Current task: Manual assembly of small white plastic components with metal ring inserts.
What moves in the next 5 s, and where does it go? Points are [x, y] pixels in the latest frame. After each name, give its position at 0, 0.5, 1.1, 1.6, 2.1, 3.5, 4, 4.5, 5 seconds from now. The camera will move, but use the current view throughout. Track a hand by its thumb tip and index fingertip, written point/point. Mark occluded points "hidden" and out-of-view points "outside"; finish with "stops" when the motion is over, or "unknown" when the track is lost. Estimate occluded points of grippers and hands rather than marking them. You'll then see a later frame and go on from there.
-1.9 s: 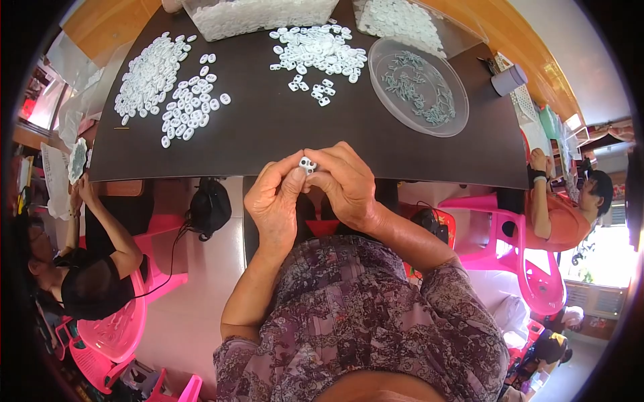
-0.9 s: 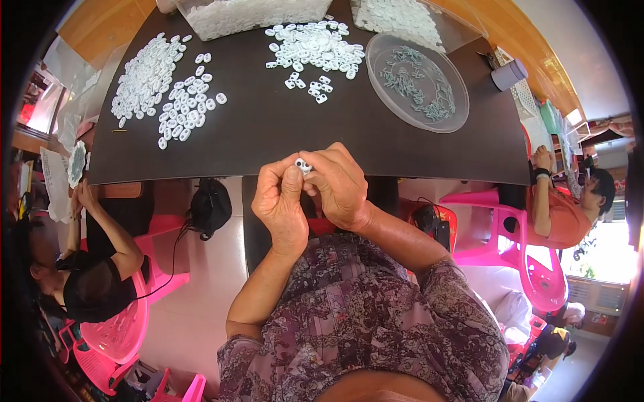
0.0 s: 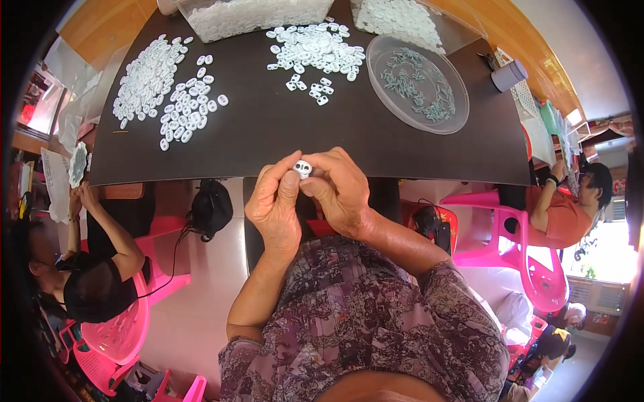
white two-hole plastic cord lock: [303, 169] [301, 174] [300, 180] [300, 173] [402, 33] hidden hidden hidden hidden
small white plastic cord lock insert: [291, 85] [291, 85] [291, 85] [291, 85] hidden [308, 124] [308, 126] [317, 131] [316, 154]
left hand: [296, 173]/[296, 156] [289, 176]/[294, 164] [288, 183]/[291, 171] [288, 174]/[293, 164] [287, 91]/[284, 84] [300, 128]/[296, 126] [300, 128]/[296, 126] [305, 135]/[305, 130] [313, 154]/[311, 143]
right hand: [305, 180]/[308, 161] [301, 181]/[305, 164] [304, 183]/[304, 169] [303, 180]/[307, 166] [405, 36]/[407, 29] [379, 76]/[379, 75] [394, 79]/[400, 82] [397, 102]/[396, 101] [331, 146]/[324, 140]

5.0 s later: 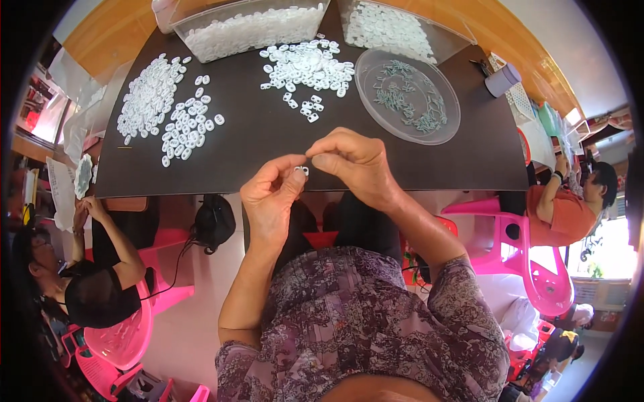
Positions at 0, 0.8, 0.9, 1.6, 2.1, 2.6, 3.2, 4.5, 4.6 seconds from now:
small white plastic cord lock insert: [302, 171] [292, 178] [292, 178] [292, 183] [292, 184] [289, 180] [288, 178] [270, 163] [270, 162]
small grey metal spring: [307, 159] [301, 172] [301, 171] [302, 176] hidden hidden hidden [281, 158] [281, 157]
left hand: [302, 170]/[301, 160] [289, 173]/[290, 168] [292, 175]/[293, 168] [294, 185]/[295, 174] [295, 186]/[290, 166] [292, 182]/[281, 162] [292, 180]/[282, 163] [275, 163]/[273, 150] [275, 163]/[273, 149]
right hand: [319, 162]/[313, 156] [308, 176]/[304, 161] [309, 176]/[306, 159] [309, 181]/[305, 166] [306, 184]/[301, 165] [305, 181]/[302, 176] [303, 176]/[303, 180] [347, 98]/[344, 96] [346, 98]/[344, 96]

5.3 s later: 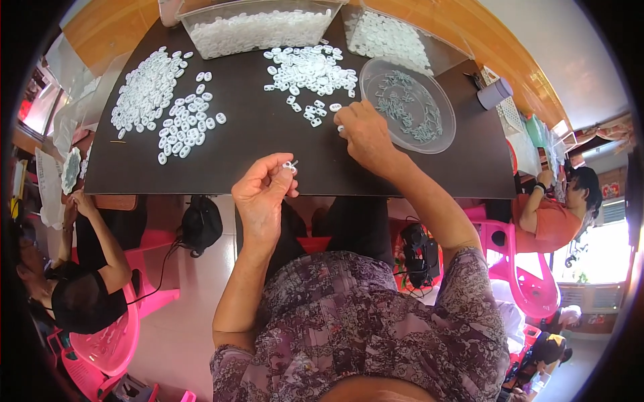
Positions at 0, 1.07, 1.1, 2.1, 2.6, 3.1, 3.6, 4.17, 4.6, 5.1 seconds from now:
small white plastic cord lock insert: [290, 166] [294, 172] [293, 172] [294, 172] [294, 173] [298, 174] [297, 174] [297, 174] [300, 178] [297, 182]
white oval plastic cord lock shell: [341, 129] [308, 162] [307, 162] [300, 167] [299, 169] [300, 170] [298, 169] [295, 169] [299, 172] [296, 175]
left hand: [290, 167]/[290, 155] [296, 174]/[295, 162] [296, 174]/[295, 163] [297, 175]/[294, 160] [296, 175]/[291, 158] [300, 174]/[296, 159] [295, 171]/[295, 161] [289, 170]/[287, 160] [292, 177]/[290, 165] [290, 182]/[289, 167]
right hand: [348, 130]/[342, 123] [315, 164]/[308, 152] [315, 164]/[307, 152] [305, 169]/[298, 158] [305, 170]/[297, 161] [309, 169]/[302, 165] [306, 171]/[301, 164] [302, 181]/[296, 163] [305, 184]/[301, 164] [303, 185]/[300, 169]

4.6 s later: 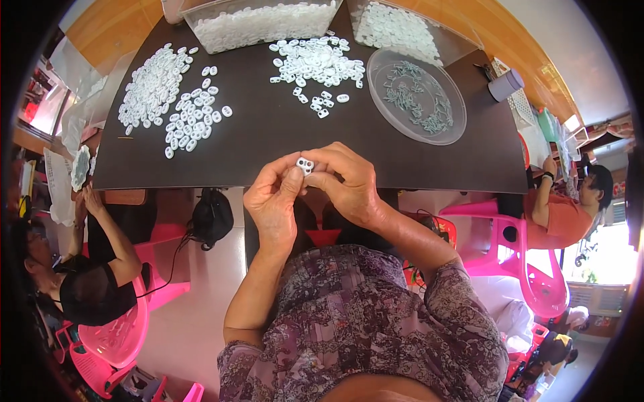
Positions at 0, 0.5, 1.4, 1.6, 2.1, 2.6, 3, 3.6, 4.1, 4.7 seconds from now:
small white plastic cord lock insert: [306, 170] [303, 174] [301, 178] [299, 177] [298, 179] [300, 180] [300, 182] hidden hidden hidden
white oval plastic cord lock shell: [305, 164] [302, 167] [300, 170] [299, 171] [298, 175] [300, 178] [301, 181] hidden hidden hidden
left hand: [298, 169]/[296, 157] [295, 174]/[295, 159] [290, 176]/[292, 161] [289, 176]/[290, 160] [287, 180]/[290, 167] [289, 184]/[292, 171] [292, 185]/[297, 174] [269, 84]/[271, 79] [268, 89]/[262, 85] [311, 143]/[305, 144]
right hand: [311, 176]/[307, 156] [310, 177]/[306, 161] [305, 183]/[304, 165] [303, 183]/[304, 164] [298, 183]/[302, 165] [299, 182]/[304, 168] [295, 186]/[305, 174] outside outside [386, 80]/[386, 78]

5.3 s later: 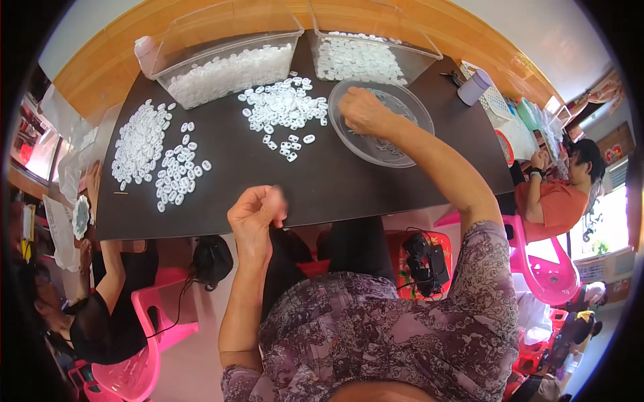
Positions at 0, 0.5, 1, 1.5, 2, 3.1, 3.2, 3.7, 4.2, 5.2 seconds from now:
small white plastic cord lock insert: hidden hidden [282, 210] [277, 217] [279, 218] [274, 217] [274, 217] [274, 215] [263, 206] [263, 206]
white oval plastic cord lock shell: [309, 139] [309, 139] [309, 139] [309, 139] [309, 139] [309, 139] [309, 139] [309, 139] [308, 138] [286, 205]
small grey metal spring: hidden hidden [290, 205] [288, 211] hidden hidden hidden hidden [274, 199] [273, 200]
left hand: [279, 193]/[279, 194] [277, 194]/[280, 192] [282, 208]/[285, 203] [281, 214]/[283, 208] [284, 217]/[285, 213] [280, 216]/[281, 209] [280, 216]/[280, 209] [279, 214]/[280, 207] [266, 205]/[267, 196] [267, 204]/[269, 199]
right hand: [351, 116]/[350, 114] [338, 152]/[338, 147] [297, 207]/[294, 202] [292, 211]/[292, 203] [290, 212]/[290, 203] [291, 211]/[289, 206] [291, 212]/[288, 208] [287, 211]/[286, 210] [318, 134]/[313, 132] [292, 204]/[288, 199]

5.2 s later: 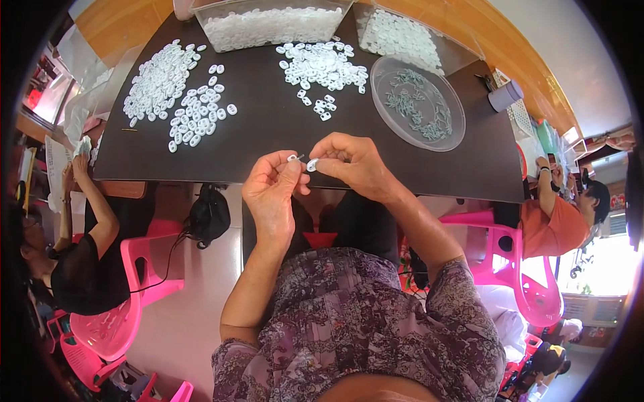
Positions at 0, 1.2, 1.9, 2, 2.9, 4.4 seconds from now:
small white plastic cord lock insert: [293, 159] [293, 170] [296, 171] [296, 171] [298, 171] [305, 176]
small grey metal spring: [301, 157] [300, 166] [301, 169] [300, 170] hidden hidden
left hand: [294, 159]/[295, 154] [293, 170]/[293, 163] [296, 173]/[296, 166] stops
right hand: [319, 165]/[315, 159] [314, 156]/[309, 149] [310, 161]/[305, 154] [310, 162]/[305, 155] [313, 163]/[306, 161] [308, 181]/[309, 165]

